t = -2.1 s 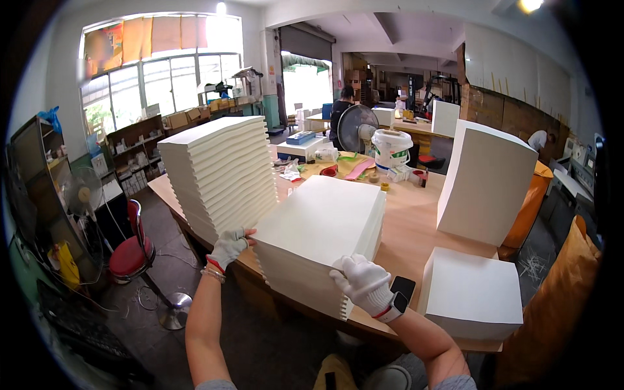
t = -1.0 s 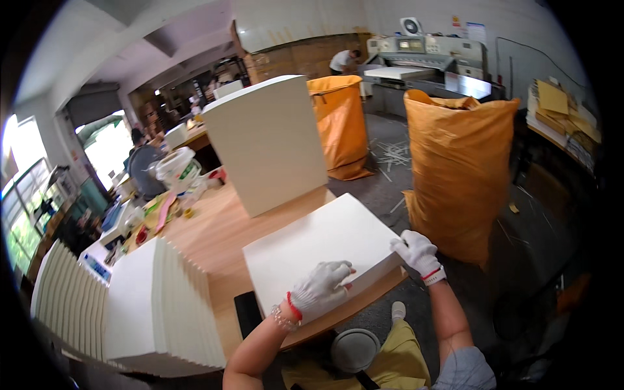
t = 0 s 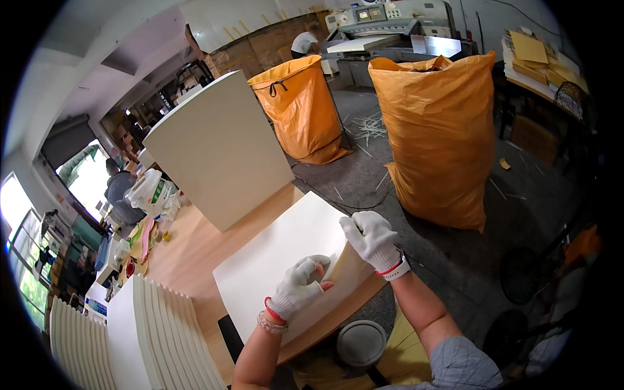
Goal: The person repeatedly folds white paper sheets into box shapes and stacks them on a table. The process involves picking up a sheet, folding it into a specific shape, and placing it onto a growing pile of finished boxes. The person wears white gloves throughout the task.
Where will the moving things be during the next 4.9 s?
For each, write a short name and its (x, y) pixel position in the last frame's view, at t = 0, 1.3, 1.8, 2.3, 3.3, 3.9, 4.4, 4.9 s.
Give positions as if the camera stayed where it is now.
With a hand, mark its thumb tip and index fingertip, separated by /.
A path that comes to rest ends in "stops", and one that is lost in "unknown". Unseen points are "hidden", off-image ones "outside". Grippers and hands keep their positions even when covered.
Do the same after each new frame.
left hand: (329, 286)/(323, 269) (328, 284)/(332, 253) (334, 283)/(331, 261) stops
right hand: (346, 232)/(343, 221) (339, 227)/(352, 231) (345, 228)/(343, 224) (343, 231)/(344, 225) stops

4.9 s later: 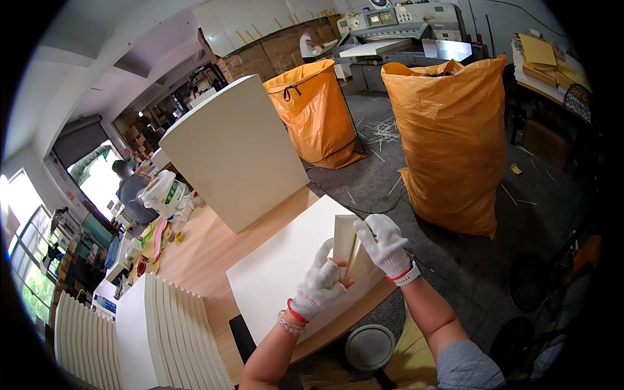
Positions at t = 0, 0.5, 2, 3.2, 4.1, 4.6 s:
bundle of white paper sheets: (292, 259) (292, 259) (292, 258) (293, 258) (293, 262) (155, 279)
left hand: (345, 279)/(345, 264) (338, 281)/(344, 267) (338, 280)/(346, 265) (336, 279)/(345, 267) (341, 272)/(345, 249) (174, 306)/(153, 297)
right hand: (358, 230)/(361, 230) (358, 231)/(362, 231) (357, 229)/(366, 233) (359, 225)/(366, 231) (352, 270)/(347, 260) (292, 333)/(286, 324)

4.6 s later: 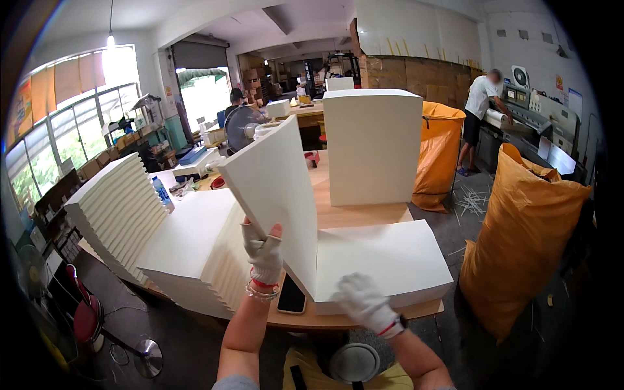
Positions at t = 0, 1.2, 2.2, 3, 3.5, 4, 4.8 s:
bundle of white paper sheets: (279, 193) (202, 220) (198, 227) (196, 222) stops
left hand: (279, 224)/(263, 206) (152, 256)/(150, 246) (149, 267)/(149, 262) (140, 262)/(134, 252) (348, 300)/(358, 291) (403, 288)/(406, 283) (404, 286)/(412, 269)
right hand: (345, 301)/(347, 292) (213, 252)/(228, 242) (207, 280)/(217, 263) (224, 285)/(230, 264) (444, 274)/(450, 274) (428, 254)/(439, 263) (440, 256)/(442, 251)

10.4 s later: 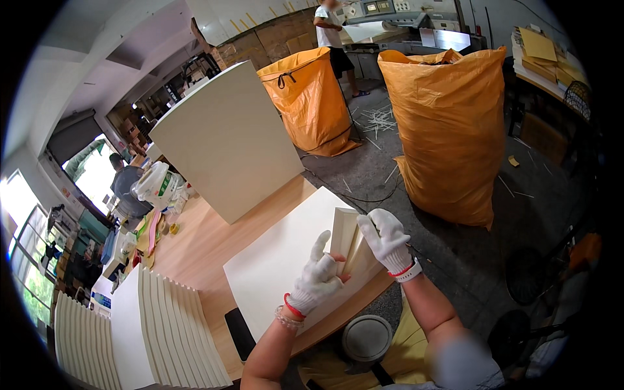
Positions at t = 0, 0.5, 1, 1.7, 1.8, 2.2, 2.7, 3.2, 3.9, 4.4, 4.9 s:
bundle of white paper sheets: (292, 253) (292, 253) (292, 253) (292, 253) (292, 253) (291, 252) (292, 253) (294, 255) (163, 268) (118, 225) (103, 302)
left hand: (339, 275)/(344, 256) (339, 278)/(345, 260) (336, 278)/(346, 262) (339, 276)/(345, 260) (339, 277)/(344, 260) (337, 277)/(345, 263) (339, 278)/(347, 261) (353, 269)/(349, 246) (164, 302)/(143, 294) (136, 332)/(97, 336) (95, 324)/(87, 316)
right hand: (361, 225)/(364, 226) (362, 224)/(362, 222) (360, 221)/(367, 225) (361, 221)/(366, 224) (362, 221)/(367, 225) (361, 222)/(369, 227) (362, 221)/(368, 225) (356, 265)/(351, 256) (274, 348)/(262, 334) (218, 338)/(209, 290) (134, 335)/(135, 321)

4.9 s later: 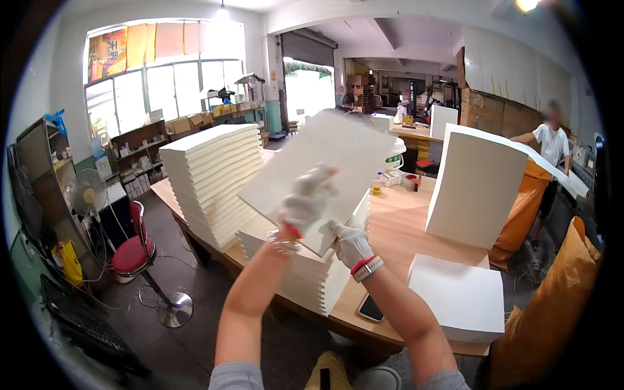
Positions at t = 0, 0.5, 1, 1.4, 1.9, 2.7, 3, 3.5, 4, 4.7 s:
bundle of white paper sheets: (320, 175) (304, 207) (300, 210) (297, 204) stops
left hand: (320, 181)/(322, 170) (238, 232)/(240, 220) (230, 232)/(232, 225) (219, 223)/(213, 212) (431, 319)/(439, 316) (463, 322)/(464, 317) (461, 326)/(466, 315) (462, 325)/(475, 313) stops
right hand: (323, 218)/(327, 212) (306, 260)/(324, 250) (305, 262)/(319, 255) (343, 280)/(349, 263) (494, 327)/(497, 330) (497, 303)/(501, 297) (498, 305)/(501, 299) (500, 303)/(500, 305) stops

